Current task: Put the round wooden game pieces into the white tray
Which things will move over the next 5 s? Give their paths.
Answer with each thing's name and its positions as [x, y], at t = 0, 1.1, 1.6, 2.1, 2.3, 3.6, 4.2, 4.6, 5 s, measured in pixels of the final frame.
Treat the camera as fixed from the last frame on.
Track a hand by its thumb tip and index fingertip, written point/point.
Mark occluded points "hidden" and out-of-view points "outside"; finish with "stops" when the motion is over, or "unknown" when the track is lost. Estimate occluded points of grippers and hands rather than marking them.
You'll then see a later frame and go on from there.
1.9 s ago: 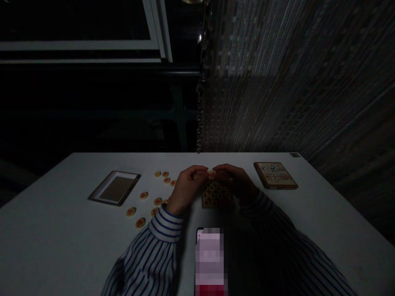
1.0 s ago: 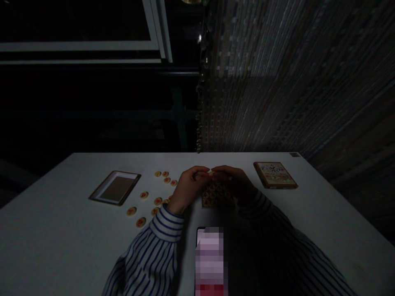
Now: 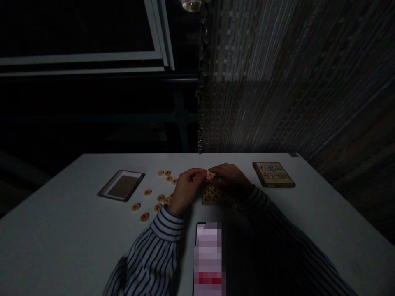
left hand: [206, 174]/[208, 173] [206, 204]/[208, 193] stops
right hand: [209, 181]/[208, 172] [213, 195]/[214, 190] [212, 197]/[214, 197] stops

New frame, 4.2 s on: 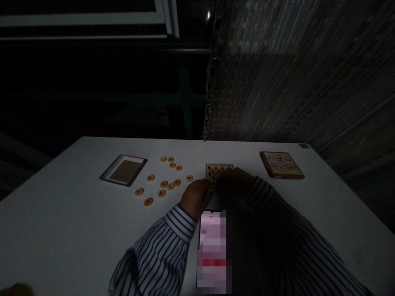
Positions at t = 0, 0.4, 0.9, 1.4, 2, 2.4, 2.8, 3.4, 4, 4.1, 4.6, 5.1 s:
left hand: [212, 192]/[213, 182] [212, 192]/[214, 183] [212, 193]/[213, 183] [212, 192]/[212, 181] [210, 191]/[212, 183] [194, 191]/[195, 182] [167, 188]/[165, 180] [162, 195]/[159, 186] [163, 196]/[161, 189] [163, 196]/[162, 189] [163, 195]/[162, 190] [163, 194]/[160, 185]

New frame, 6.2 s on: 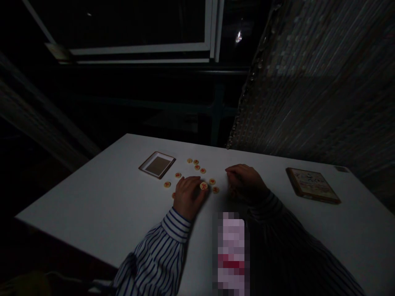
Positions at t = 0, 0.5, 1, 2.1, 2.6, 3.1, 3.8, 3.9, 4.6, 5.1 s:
round wooden game piece with red character: [204, 186] [217, 183] [227, 181] hidden hidden hidden hidden hidden hidden hidden
left hand: [206, 190]/[204, 182] [219, 187]/[217, 179] [228, 184]/[227, 177] [231, 190]/[231, 184] [230, 186]/[230, 184] [227, 184]/[227, 183] [227, 191]/[226, 183] [228, 195]/[228, 184] [228, 200]/[230, 189] [227, 200]/[231, 191]
right hand: [229, 174]/[225, 172] [238, 172]/[234, 170] [239, 172]/[236, 170] unknown

